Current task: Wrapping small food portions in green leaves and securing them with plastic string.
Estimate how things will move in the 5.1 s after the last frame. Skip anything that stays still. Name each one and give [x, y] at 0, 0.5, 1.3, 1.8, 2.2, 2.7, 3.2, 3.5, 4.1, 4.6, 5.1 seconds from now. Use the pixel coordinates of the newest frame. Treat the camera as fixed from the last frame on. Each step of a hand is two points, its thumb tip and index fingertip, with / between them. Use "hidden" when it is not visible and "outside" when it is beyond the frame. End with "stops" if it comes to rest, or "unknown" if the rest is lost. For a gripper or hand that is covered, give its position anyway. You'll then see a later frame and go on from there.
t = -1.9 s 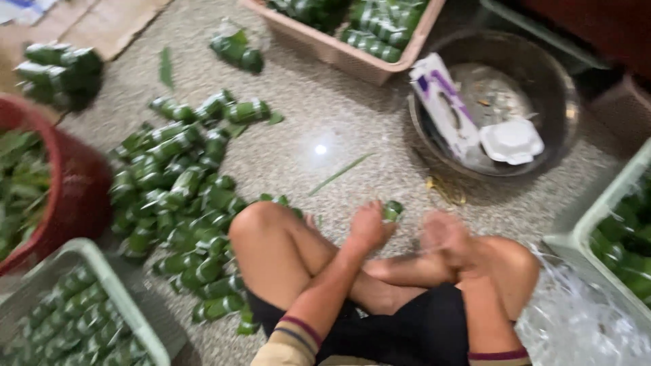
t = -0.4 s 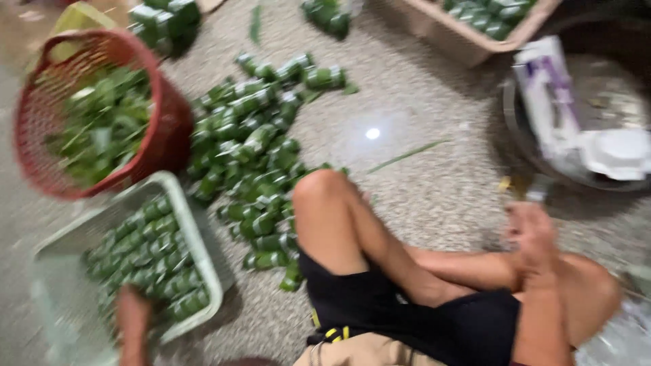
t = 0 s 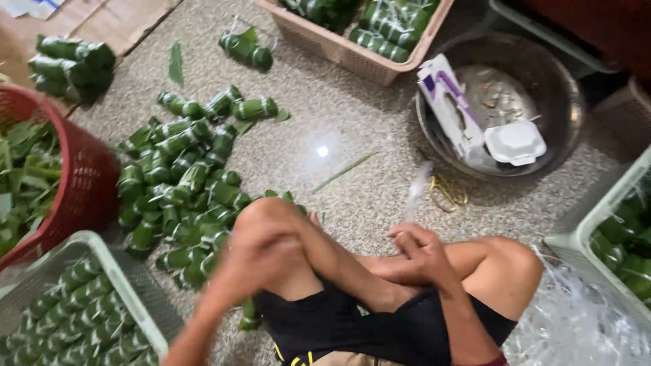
translucent plastic string: [415, 198] [398, 211] [399, 217] [370, 231] [381, 227] [376, 229] [401, 220] [373, 227] [374, 210] [386, 208] [395, 206]
left hand: [281, 247]/[284, 226] [404, 229]/[401, 226] [404, 230]/[404, 221] [368, 195]/[373, 192] [384, 212]/[387, 208] [368, 192]/[365, 191] [401, 224]/[400, 221] [369, 192]/[369, 195] [376, 198]/[377, 199] [380, 202]/[381, 196] [396, 220]/[397, 214]
right hand: [397, 238]/[389, 237] [404, 234]/[402, 227] [404, 231]/[403, 234] [376, 282]/[375, 278] [380, 248]/[380, 239] [380, 253]/[384, 258] [394, 237]/[397, 239] [375, 278]/[378, 274] [389, 230]/[390, 224] [389, 223]/[387, 225] [396, 221]/[393, 221]

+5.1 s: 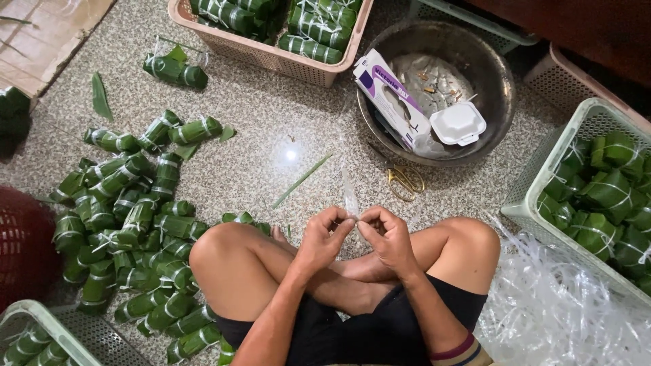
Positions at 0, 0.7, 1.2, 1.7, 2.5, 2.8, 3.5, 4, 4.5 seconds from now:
small tied green leaf parcel: [140, 216] [140, 216] [140, 216] [140, 216] [129, 200] [163, 181] [357, 244] [344, 226] [359, 247]
translucent plastic string: [352, 208] [352, 205] [388, 217] [409, 250] [377, 260] [386, 259] [408, 254] [410, 252] [461, 246]
left hand: [354, 223]/[355, 216] [351, 219]/[352, 218] [306, 202]/[311, 203] [296, 200]/[302, 197] [160, 212]/[134, 208] [167, 200]/[158, 193] [345, 249]/[353, 229] [342, 241]/[336, 218] [357, 261]/[351, 235]
right hand: [355, 223]/[353, 223] [357, 218]/[355, 223] [538, 222]/[544, 235] [608, 287]/[617, 291] [374, 221]/[365, 227] [379, 226]/[368, 230] [369, 253]/[362, 246] [371, 276]/[366, 274] [357, 236]/[353, 222]

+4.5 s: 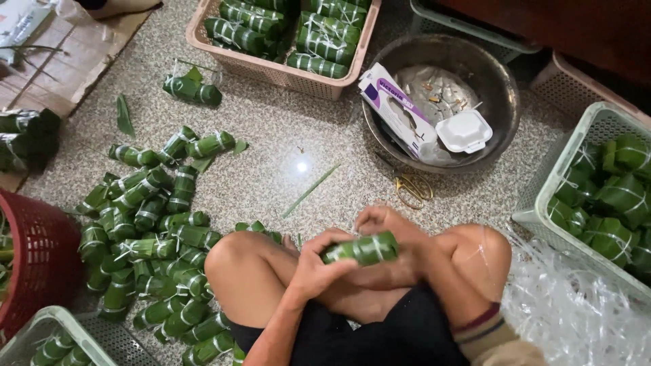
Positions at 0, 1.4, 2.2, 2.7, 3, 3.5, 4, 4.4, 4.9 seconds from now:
small tied green leaf parcel: [361, 251] [354, 221] [364, 213] [365, 217] [365, 219] [364, 219] [364, 216] [364, 223] [365, 223]
translucent plastic string: [463, 249] [438, 264] [425, 251] [439, 228] [431, 235] [436, 238] [429, 239] stops
left hand: [361, 265]/[354, 240] [333, 205]/[336, 210] [366, 219]/[369, 218] [366, 217]/[369, 220] [366, 218]/[367, 221] [365, 229]/[366, 226] [364, 220]/[362, 227] [363, 226]/[361, 225] [363, 224]/[366, 223]
right hand: [360, 241]/[355, 227] [348, 235]/[364, 240] [368, 223]/[375, 230] [371, 197]/[376, 199] [370, 222]/[375, 215] [369, 227]/[372, 231] [363, 219]/[354, 217] [365, 223]/[372, 225] [370, 228]/[376, 227]

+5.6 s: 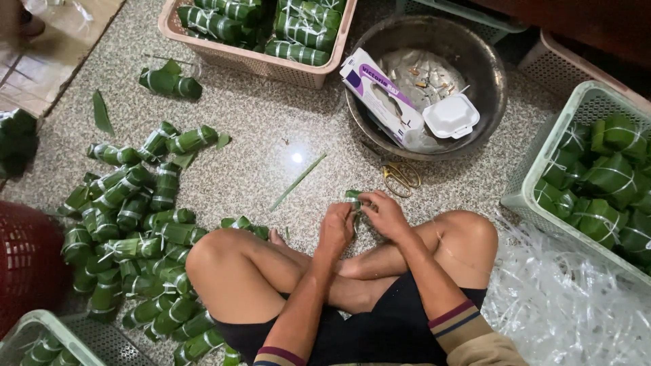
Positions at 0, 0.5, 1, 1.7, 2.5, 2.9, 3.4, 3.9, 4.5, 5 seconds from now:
translucent plastic string: [423, 224] [425, 219] [428, 221] [427, 222] [426, 222] [425, 220] [427, 220] [430, 221] [433, 222] [362, 213]
right hand: [361, 210]/[358, 201] [365, 215]/[375, 221] [359, 205]/[366, 219] [351, 211]/[351, 209] [352, 212]/[357, 212] [353, 210]/[357, 210] [355, 211]/[354, 210] [358, 211]/[355, 210] [365, 208]/[370, 209] [391, 178]/[404, 172]

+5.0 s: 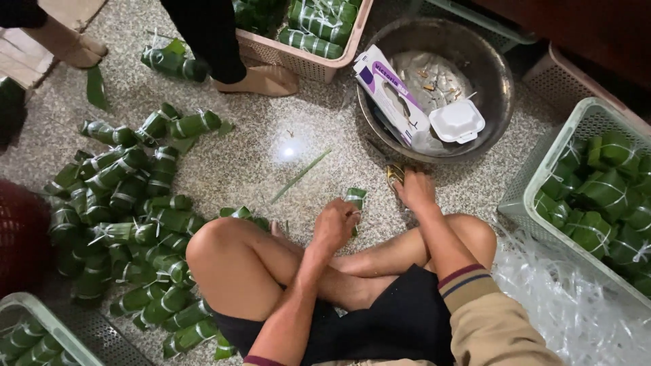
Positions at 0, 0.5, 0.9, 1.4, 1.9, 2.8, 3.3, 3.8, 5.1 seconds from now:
small tied green leaf parcel: [354, 206] [350, 209] [339, 199] [344, 192] [336, 198] stops
translucent plastic string: [366, 216] [361, 204] [355, 205] [360, 207] [387, 219] [435, 239] [381, 222] [376, 206] [406, 233]
gold-handled scissors: [394, 173] [398, 198] [374, 207] [368, 199] [384, 185] [404, 181] stops
left hand: [358, 218]/[357, 215] [348, 207]/[348, 205] [351, 208]/[348, 206] [357, 207]/[357, 207] [370, 224]/[363, 216] [429, 216]/[413, 198] [379, 221]/[384, 226] [342, 214]/[350, 216] [305, 245]/[323, 234]
right hand: [395, 183]/[407, 178] [407, 215]/[410, 191] [382, 218]/[387, 202] [371, 211]/[383, 194] [383, 198]/[398, 188] [411, 196]/[419, 175] [408, 192]/[418, 174] [463, 201]/[463, 194] [471, 226]/[464, 214]

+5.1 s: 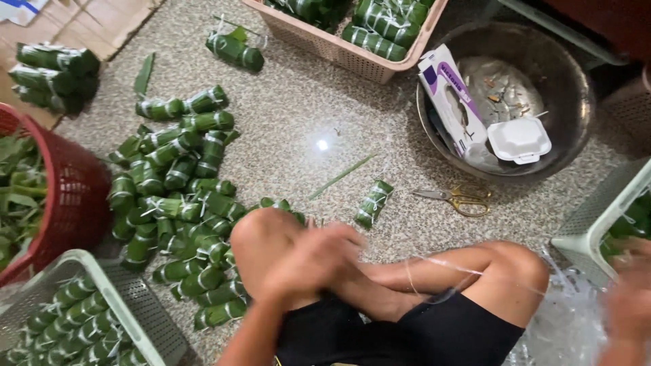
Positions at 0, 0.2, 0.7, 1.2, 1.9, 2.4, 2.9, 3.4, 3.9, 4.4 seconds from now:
small tied green leaf parcel: hidden hidden hidden [158, 277] [395, 234] [399, 238] [399, 237] [396, 247] [387, 231] [393, 252]
translucent plastic string: [448, 265] [437, 266] [427, 258] [438, 260] [454, 265] [467, 266] [466, 264] [461, 265] [460, 264] [496, 260]
left hand: [335, 258]/[354, 249] [371, 271]/[375, 269] [131, 256]/[121, 249] [165, 280]/[154, 260] [398, 258]/[389, 232] [397, 251]/[395, 236] [398, 246]/[392, 234] [395, 253]/[393, 228] [386, 242]/[385, 220] [405, 269]/[400, 247]
right hand: [532, 277]/[523, 260] [389, 284]/[381, 266] [437, 221]/[428, 225] [423, 221]/[413, 226] [396, 240]/[388, 241] [416, 241]/[403, 233] [407, 236]/[400, 239] [401, 257]/[390, 256] [404, 263]/[399, 267] [405, 241]/[407, 242]

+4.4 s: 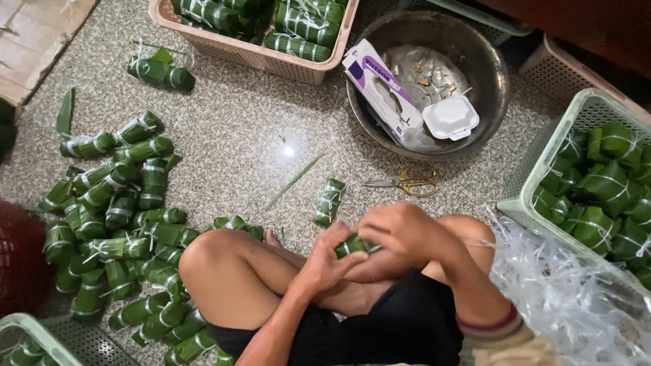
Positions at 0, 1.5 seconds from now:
small tied green leaf parcel: [356, 245] [349, 224]
translucent plastic string: [448, 238] [426, 240]
left hand: [369, 260]/[362, 239] [338, 205]/[343, 209]
right hand: [361, 233]/[364, 234] [341, 242]/[359, 244]

